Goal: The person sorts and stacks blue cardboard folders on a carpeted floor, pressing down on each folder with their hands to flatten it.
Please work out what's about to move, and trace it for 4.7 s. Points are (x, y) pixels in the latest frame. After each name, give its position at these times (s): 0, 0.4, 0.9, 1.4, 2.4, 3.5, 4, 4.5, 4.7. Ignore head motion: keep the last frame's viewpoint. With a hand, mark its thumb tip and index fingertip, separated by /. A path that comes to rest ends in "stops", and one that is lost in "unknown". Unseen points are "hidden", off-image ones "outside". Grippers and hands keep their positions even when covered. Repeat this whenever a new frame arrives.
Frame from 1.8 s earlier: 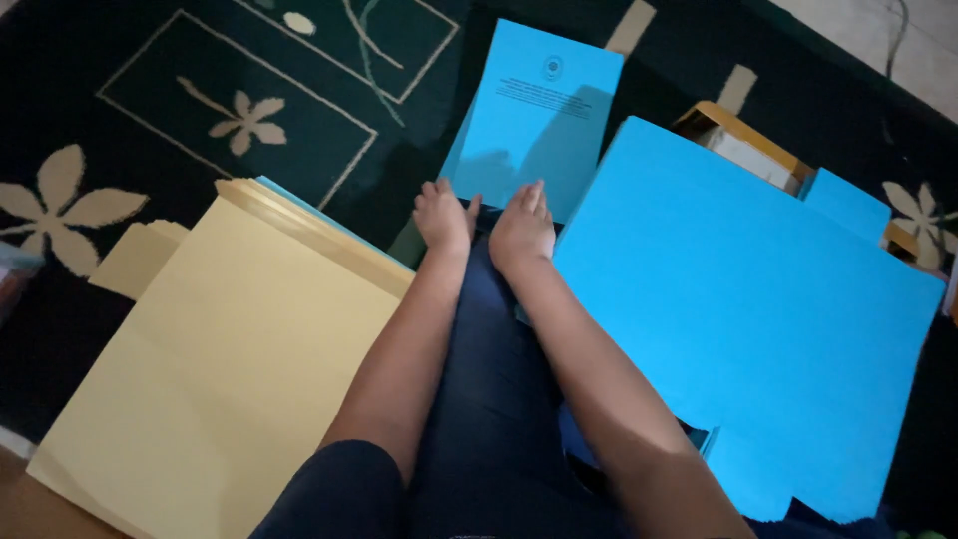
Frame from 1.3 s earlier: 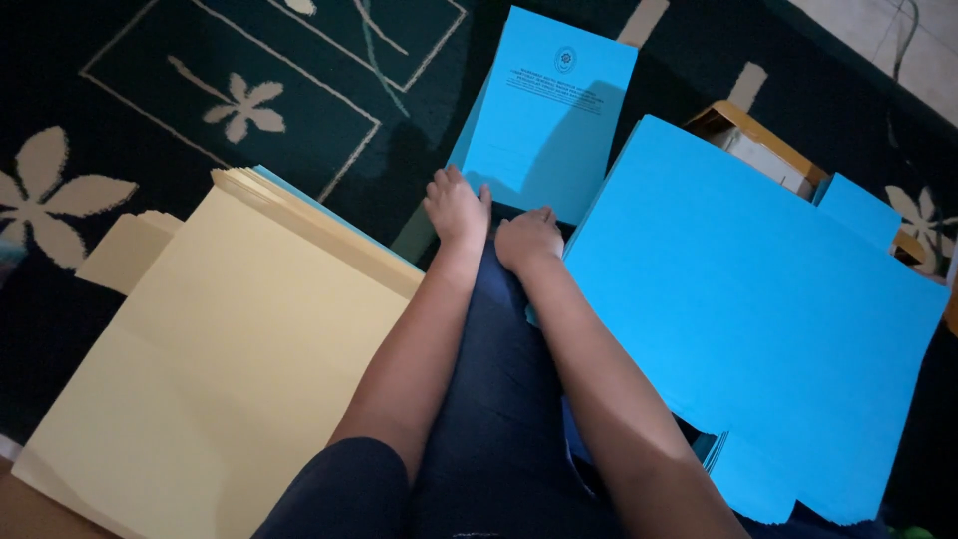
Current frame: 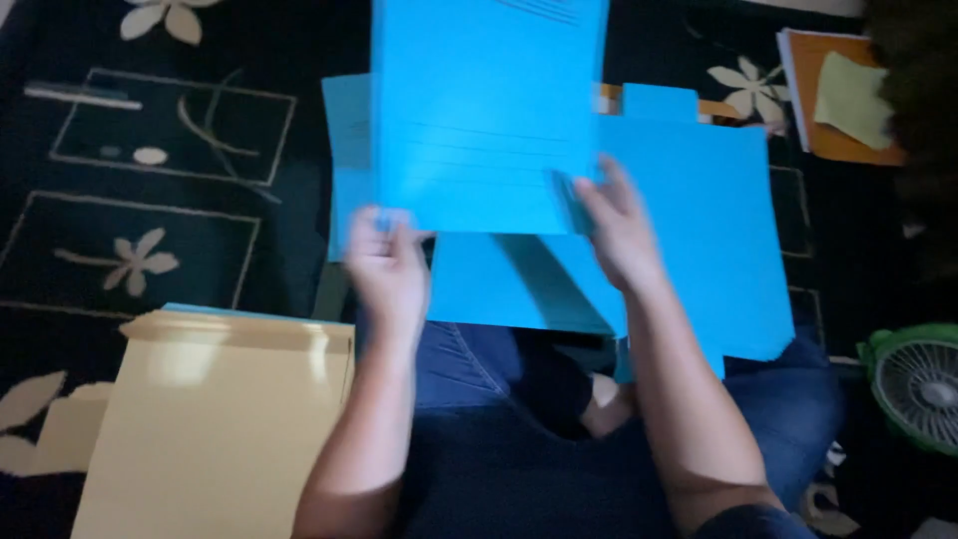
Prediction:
blue cardboard folder with printed emblem: (488, 97) (689, 217) (688, 227) (683, 230) (639, 218) (589, 222) stops
left hand: (411, 226)/(395, 209) (597, 259)/(593, 231) (612, 292)/(613, 238) (612, 302)/(613, 245) (583, 274)/(607, 249) (580, 222)/(581, 191) (577, 220)/(576, 189) (570, 226)/(572, 192) (576, 229)/(581, 193)
right hand: (585, 183)/(604, 161) (740, 297)/(771, 273) (744, 294)/(766, 272) (752, 298)/(765, 291) (625, 295)/(615, 259) (588, 207)/(598, 174) (586, 221)/(593, 187) (579, 195)/(593, 163) (581, 285)/(596, 245)

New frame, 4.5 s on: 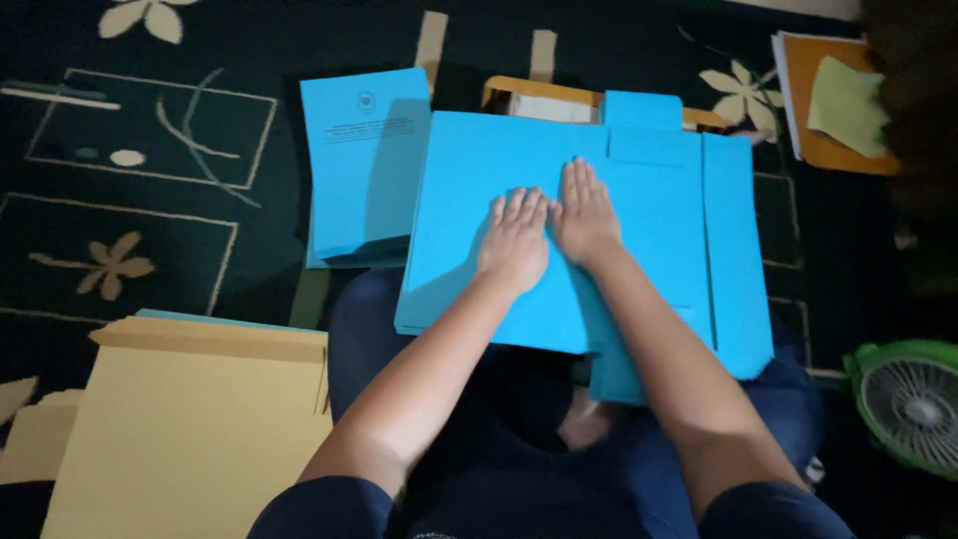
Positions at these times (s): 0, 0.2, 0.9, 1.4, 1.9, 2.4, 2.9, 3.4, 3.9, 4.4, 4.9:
left hand: (540, 236)/(543, 200) (546, 239)/(552, 202) (580, 236)/(574, 204) (580, 233)/(576, 200) (580, 237)/(576, 203) (577, 239)/(575, 205) (616, 237)/(605, 197) (629, 242)/(608, 198) (630, 244)/(608, 194) (630, 238)/(611, 191) (626, 236)/(607, 192)
right hand: (552, 202)/(568, 169) (549, 296)/(566, 255) (644, 334)/(651, 358) (594, 295)/(599, 309) (605, 281)/(621, 261) (649, 281)/(683, 259) (671, 285)/(706, 263) (698, 235)/(715, 210) (701, 174)/(719, 149) (701, 274)/(720, 238) (703, 183)/(718, 153)

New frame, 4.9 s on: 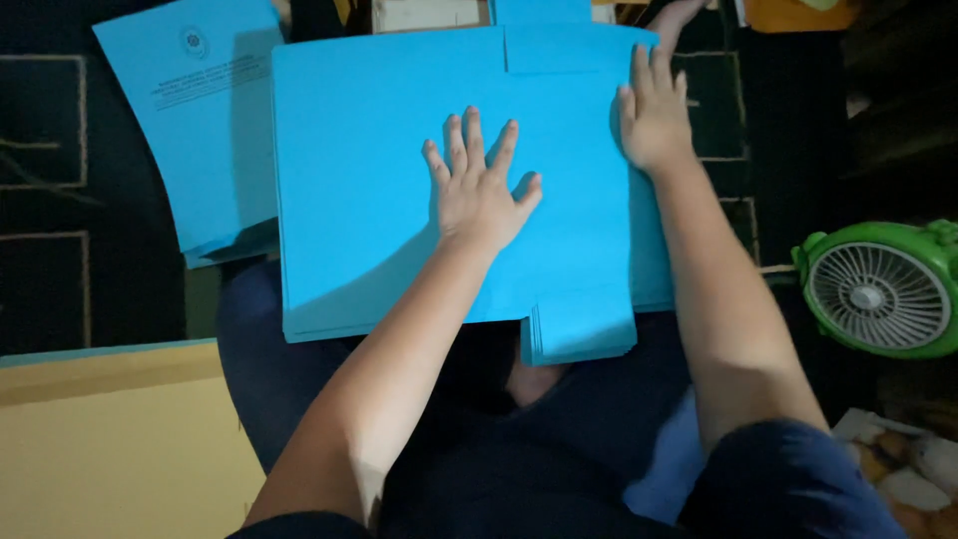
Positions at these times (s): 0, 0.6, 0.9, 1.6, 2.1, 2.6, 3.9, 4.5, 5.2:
blue cardboard folder with printed emblem: (472, 177) (478, 178) (477, 177) (490, 182) (490, 181) (486, 176) (480, 199) stops
left hand: (539, 175)/(511, 121) (543, 179)/(513, 126) (543, 180)/(513, 121) (536, 180)/(509, 123) (524, 169)/(482, 117) (529, 161)/(502, 112) (495, 251)/(484, 206) (318, 248)/(271, 238) (202, 237)/(197, 225)
right hand: (626, 88)/(642, 44) (639, 208)/(659, 164) (620, 62)/(634, 21) (530, 80)/(555, 28) (514, 62)/(514, 15) (592, 126)/(623, 84) (531, 216)/(550, 164) (443, 245)/(449, 192) (399, 258)/(422, 213)

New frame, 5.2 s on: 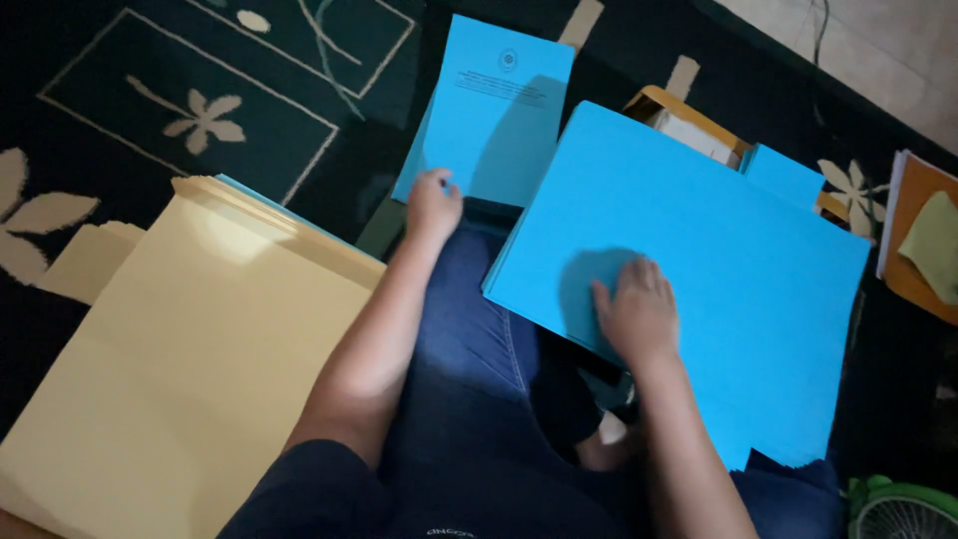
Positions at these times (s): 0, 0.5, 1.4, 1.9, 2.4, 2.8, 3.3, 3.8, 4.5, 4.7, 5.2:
blue cardboard folder with printed emblem: (491, 114) (497, 114) (501, 114) (505, 110) (465, 74) (706, 128) (849, 269) (760, 300) (746, 307) (760, 314) (764, 312)
left hand: (451, 186)/(449, 176) (439, 185)/(413, 174) (434, 173)/(425, 159) (439, 173)/(436, 168) (412, 161)/(424, 171) (578, 226)/(589, 256) (712, 292)/(697, 290) (692, 302)/(701, 281) (686, 345)/(697, 290) (687, 345)/(701, 291) (684, 343)/(700, 300)
right hand: (594, 287)/(627, 266) (454, 217)/(484, 192) (453, 215)/(484, 201) (453, 214)/(481, 200) (462, 195)/(473, 147) (743, 283)/(749, 250) (860, 409)/(882, 381) (807, 408)/(830, 383) (816, 402)/(827, 410) (811, 410)/(811, 401) (799, 416)/(812, 416)

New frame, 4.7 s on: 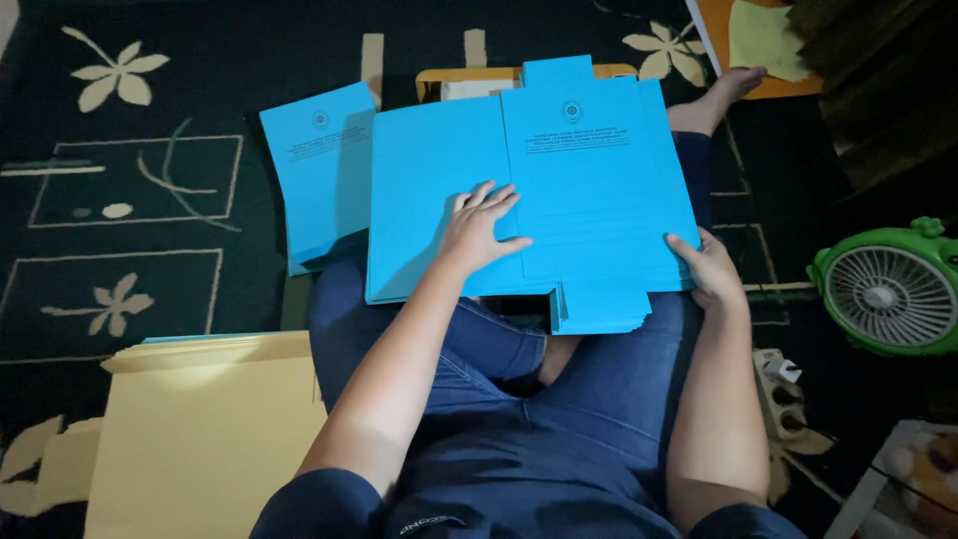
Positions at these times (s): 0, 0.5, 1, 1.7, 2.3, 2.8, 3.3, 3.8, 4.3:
blue cardboard folder with printed emblem: (587, 186) (590, 181) (591, 185) (589, 185) (598, 173) (524, 186) (515, 195) (511, 196) (505, 195)
left hand: (529, 243)/(518, 197) (528, 243)/(524, 204) (533, 251)/(525, 207) (533, 256)/(528, 216) (513, 229)/(526, 219) (464, 186)/(472, 188) (487, 189)/(492, 164) (498, 206)/(496, 178) (488, 210)/(490, 176)
right hand: (659, 233)/(668, 226) (659, 244)/(682, 238) (653, 246)/(680, 235) (656, 238)/(680, 229) (682, 206)/(657, 207) (523, 260)/(518, 227) (523, 265)/(519, 225) (517, 244)/(511, 206) (512, 227)/(510, 190)

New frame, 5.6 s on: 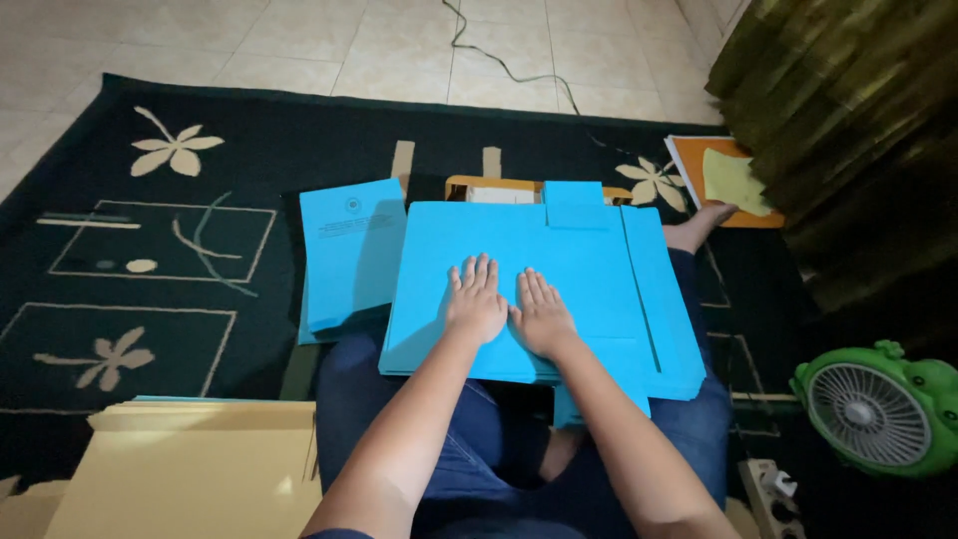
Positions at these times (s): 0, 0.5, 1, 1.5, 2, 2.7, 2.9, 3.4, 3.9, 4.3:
left hand: (498, 296)/(494, 264) (497, 295)/(492, 264) (495, 294)/(491, 263) (495, 296)/(491, 267) (493, 292)/(489, 261) (493, 293)/(493, 263) (496, 295)/(495, 264) (506, 301)/(514, 271) (511, 314)/(526, 292) (520, 333)/(541, 318)
right hand: (511, 307)/(521, 278) (502, 274)/(515, 249) (505, 269)/(517, 245) (503, 272)/(517, 250) (500, 230)/(514, 210) (504, 252)/(520, 230) (507, 287)/(525, 261) (539, 357)/(553, 333) (578, 351)/(591, 336) (589, 366)/(594, 339)

